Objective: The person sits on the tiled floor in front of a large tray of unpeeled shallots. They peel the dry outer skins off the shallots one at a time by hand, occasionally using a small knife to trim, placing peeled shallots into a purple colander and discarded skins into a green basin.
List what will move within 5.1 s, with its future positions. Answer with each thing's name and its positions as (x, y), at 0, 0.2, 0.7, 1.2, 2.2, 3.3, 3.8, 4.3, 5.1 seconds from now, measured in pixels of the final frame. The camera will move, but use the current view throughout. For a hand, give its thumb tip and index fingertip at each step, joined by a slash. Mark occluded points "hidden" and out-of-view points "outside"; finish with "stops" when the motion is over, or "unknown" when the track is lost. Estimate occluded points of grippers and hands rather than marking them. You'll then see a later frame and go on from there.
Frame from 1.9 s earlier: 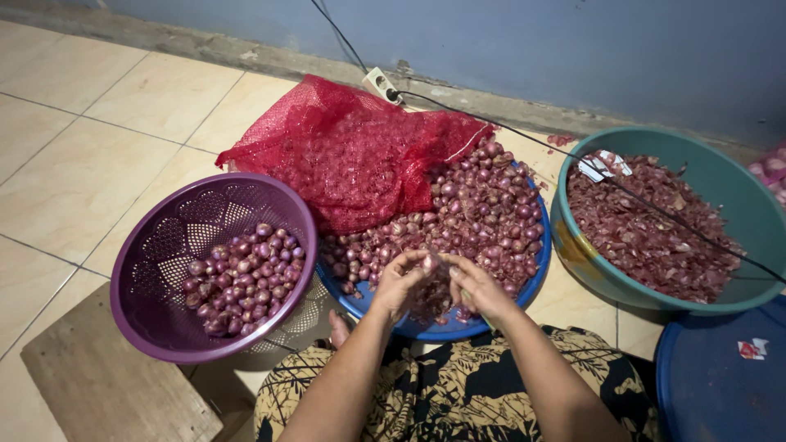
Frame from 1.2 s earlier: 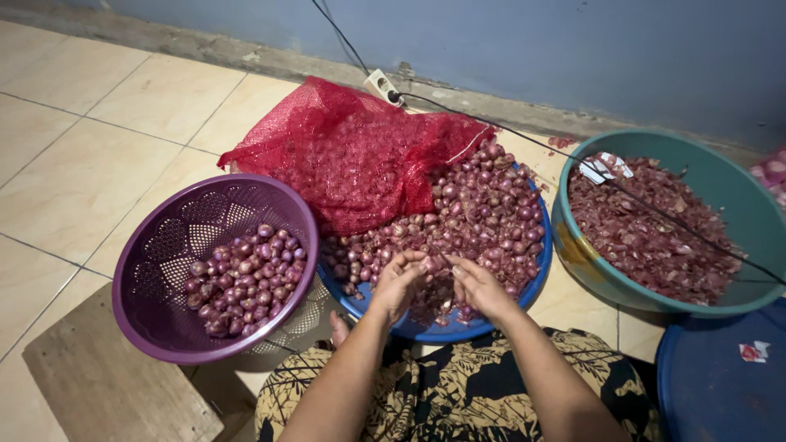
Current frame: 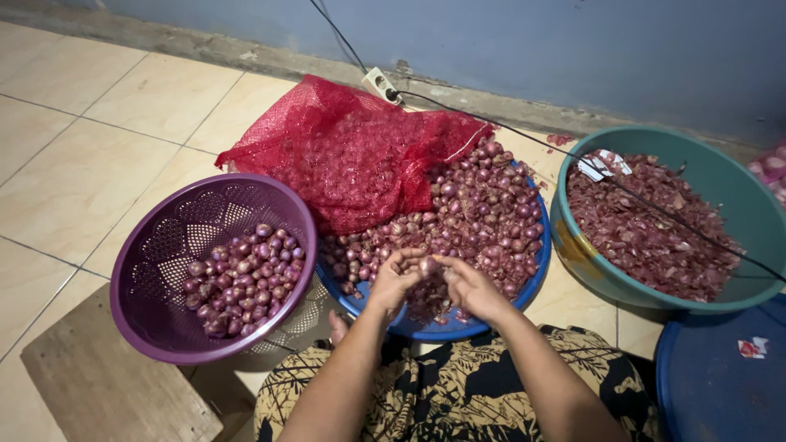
small green-handled knife: hidden hidden hidden hidden (471, 232) hidden hidden (462, 277) (440, 278)
left hand: (425, 271)/(422, 251) (426, 269)/(424, 252) (423, 267)/(419, 254) (424, 267)/(421, 252) (416, 261)/(417, 260) (427, 265)/(424, 257) (432, 261)/(430, 252) (432, 278)/(432, 269) (425, 279)/(422, 267)
right hand: (446, 273)/(438, 259) (453, 269)/(445, 254) (445, 277)/(439, 259) (450, 273)/(441, 254) (465, 238)/(474, 219) (431, 283)/(441, 270) (433, 269)/(433, 253) (444, 284)/(442, 267) (440, 289)/(437, 267)

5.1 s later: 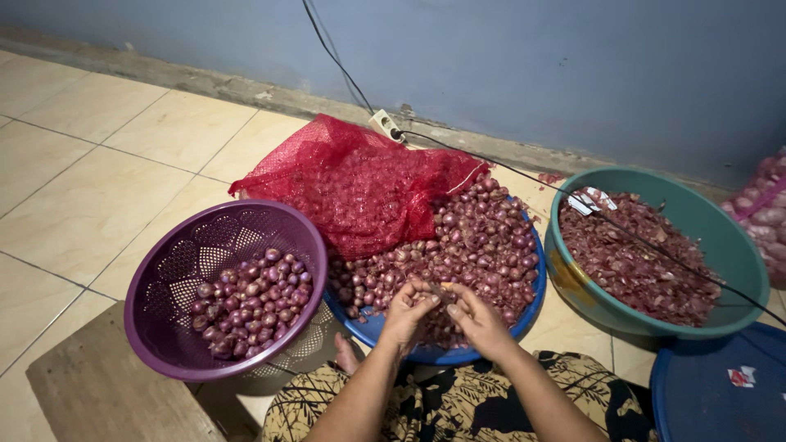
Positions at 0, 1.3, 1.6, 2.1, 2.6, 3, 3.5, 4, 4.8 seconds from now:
small green-handled knife: (450, 297) hidden hidden hidden hidden hidden hidden (466, 299) (458, 302)
left hand: (435, 298)/(431, 288) (447, 307)/(444, 297) (428, 293)/(424, 285) (436, 300)/(429, 293) (444, 309)/(434, 300) (435, 299)/(426, 295) (430, 296)/(438, 293) (363, 265)/(359, 265) (383, 292)/(385, 285)
right hand: (450, 307)/(446, 287) (458, 296)/(452, 291) (455, 302)/(447, 286) (451, 305)/(446, 292) (449, 304)/(446, 302) (448, 306)/(443, 294) (446, 295)/(445, 285) (451, 292)/(446, 298) (447, 293)/(438, 301)

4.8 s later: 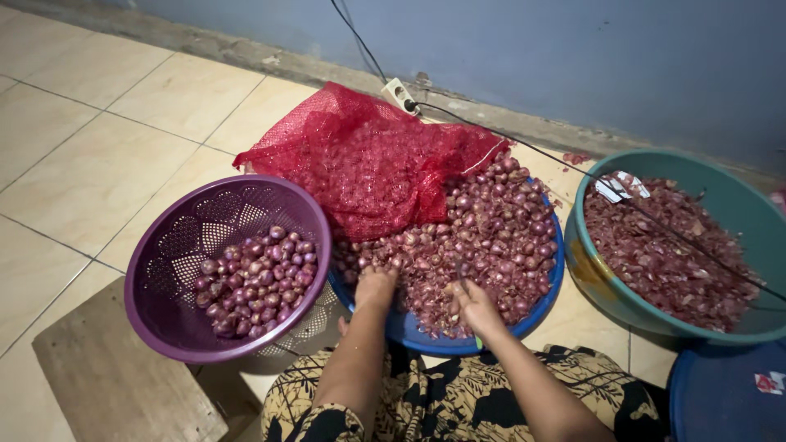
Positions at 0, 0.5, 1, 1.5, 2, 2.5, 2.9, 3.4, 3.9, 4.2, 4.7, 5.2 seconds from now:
small green-handled knife: (465, 293) (471, 290) hidden hidden hidden hidden (454, 290) hidden hidden hidden (471, 310) (475, 308)
small purple shallot: hidden (442, 281) (440, 281) (439, 282) (442, 282) (442, 281) (441, 285) (446, 288) (447, 291) (448, 296) (450, 290) (446, 283)
left hand: (388, 278)/(390, 271) (436, 284)/(438, 272) (438, 284)/(438, 273) (435, 285)/(437, 274) (436, 285)/(438, 275) (434, 282)/(434, 275) (434, 282)/(435, 281) (446, 294)/(441, 288) (447, 297)/(434, 284) (455, 305)/(445, 292) (438, 288)/(437, 289) (435, 283)/(440, 276)
right hand: (454, 284)/(444, 291) (447, 291)/(450, 279) (459, 297)/(452, 282) (458, 295)/(451, 282) (459, 292)/(450, 279) (457, 297)/(451, 277) (452, 297)/(446, 287) (458, 296)/(455, 293) (458, 302)/(453, 284) (459, 294)/(452, 291) (465, 292)/(455, 289) (469, 286)/(458, 280)

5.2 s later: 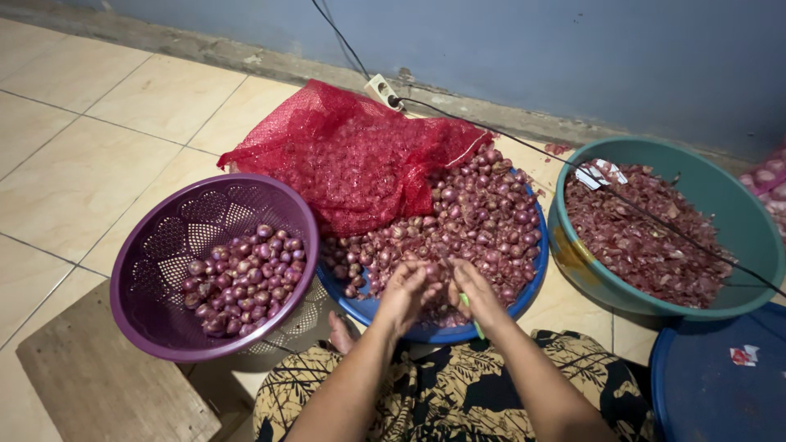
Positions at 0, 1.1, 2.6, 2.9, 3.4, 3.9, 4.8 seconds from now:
small green-handled knife: (462, 293) hidden hidden hidden (468, 299) (473, 301) (462, 277)
left hand: (423, 270)/(428, 264) (418, 270)/(419, 262) (424, 274)/(422, 262) (423, 272)/(419, 265) (413, 267)/(411, 267) (438, 285)/(435, 277) (441, 284)/(440, 277)
right hand: (455, 272)/(445, 267) (450, 280)/(443, 265) (450, 280)/(442, 264) (446, 281)/(439, 266) (465, 308)/(468, 302) (446, 278)/(444, 277) (445, 274)/(446, 278)

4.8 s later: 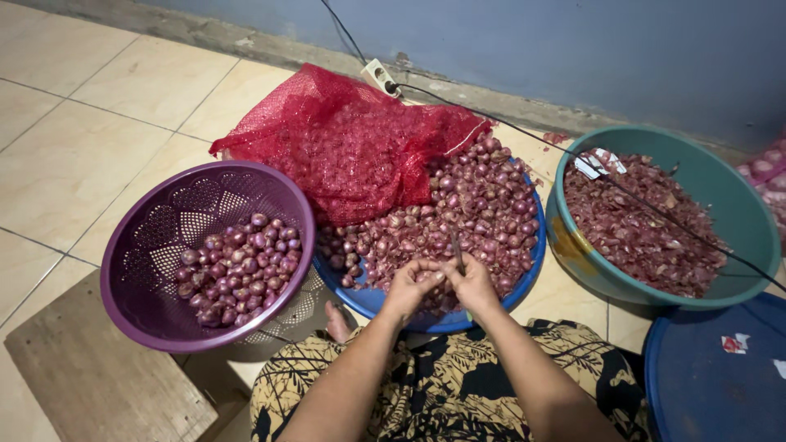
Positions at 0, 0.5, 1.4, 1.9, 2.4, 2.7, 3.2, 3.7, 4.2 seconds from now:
small green-handled knife: (461, 266) (446, 263) hidden hidden hidden (456, 271) (377, 218) (383, 219) (379, 227)
left hand: (439, 274)/(438, 266) (430, 267)/(425, 257) (429, 270)/(426, 261) (425, 267)/(420, 252) (364, 247)/(361, 243) (390, 256)/(366, 227) (377, 249)/(370, 241) (382, 249)/(376, 243) (378, 253)/(372, 249)
right hand: (443, 263)/(444, 268) (450, 274)/(442, 260) (444, 270)/(437, 263) (449, 269)/(439, 254) (453, 277)/(452, 260) (451, 257)/(443, 238) (438, 295)/(436, 274) (396, 315)/(400, 302) (399, 299)/(412, 304)

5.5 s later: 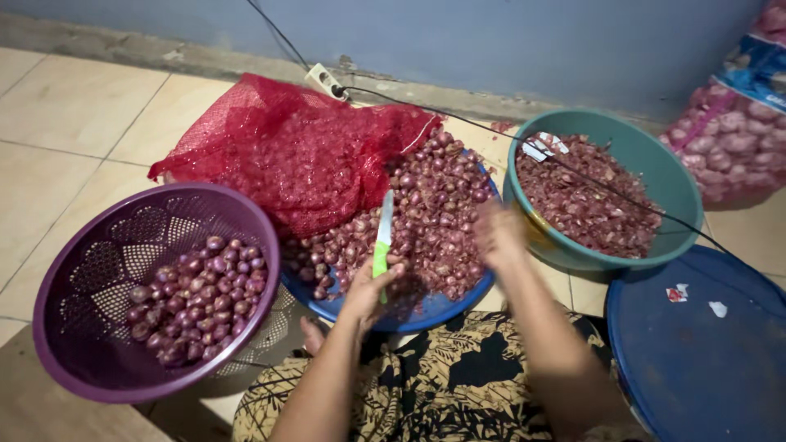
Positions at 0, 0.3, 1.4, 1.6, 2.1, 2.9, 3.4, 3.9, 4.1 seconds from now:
small green-handled knife: (383, 242) (354, 235) (358, 236) (365, 239) (370, 250) (380, 317) (368, 309) (394, 269) (413, 276)
handful of dry shallot skins: (486, 233) (580, 201) hidden hidden hidden hidden hidden hidden hidden
handful of dry shallot skins: hidden hidden (413, 261) (421, 263) (577, 215) hidden hidden hidden hidden
left hand: (398, 270)/(395, 261) (369, 259)/(367, 251) (371, 261)/(366, 255) (372, 264)/(373, 259) (377, 273)/(381, 264) (400, 344)/(394, 335) (387, 338)/(382, 327) (407, 296)/(408, 285) (418, 299)/(418, 282)
right hand: (488, 201)/(483, 211) (546, 192)/(587, 171) (409, 256)/(406, 248) (410, 259)/(406, 249) (555, 215)/(567, 196) (450, 356)/(444, 345) (429, 379)/(441, 379) (432, 328)/(429, 311) (405, 267)/(400, 260)

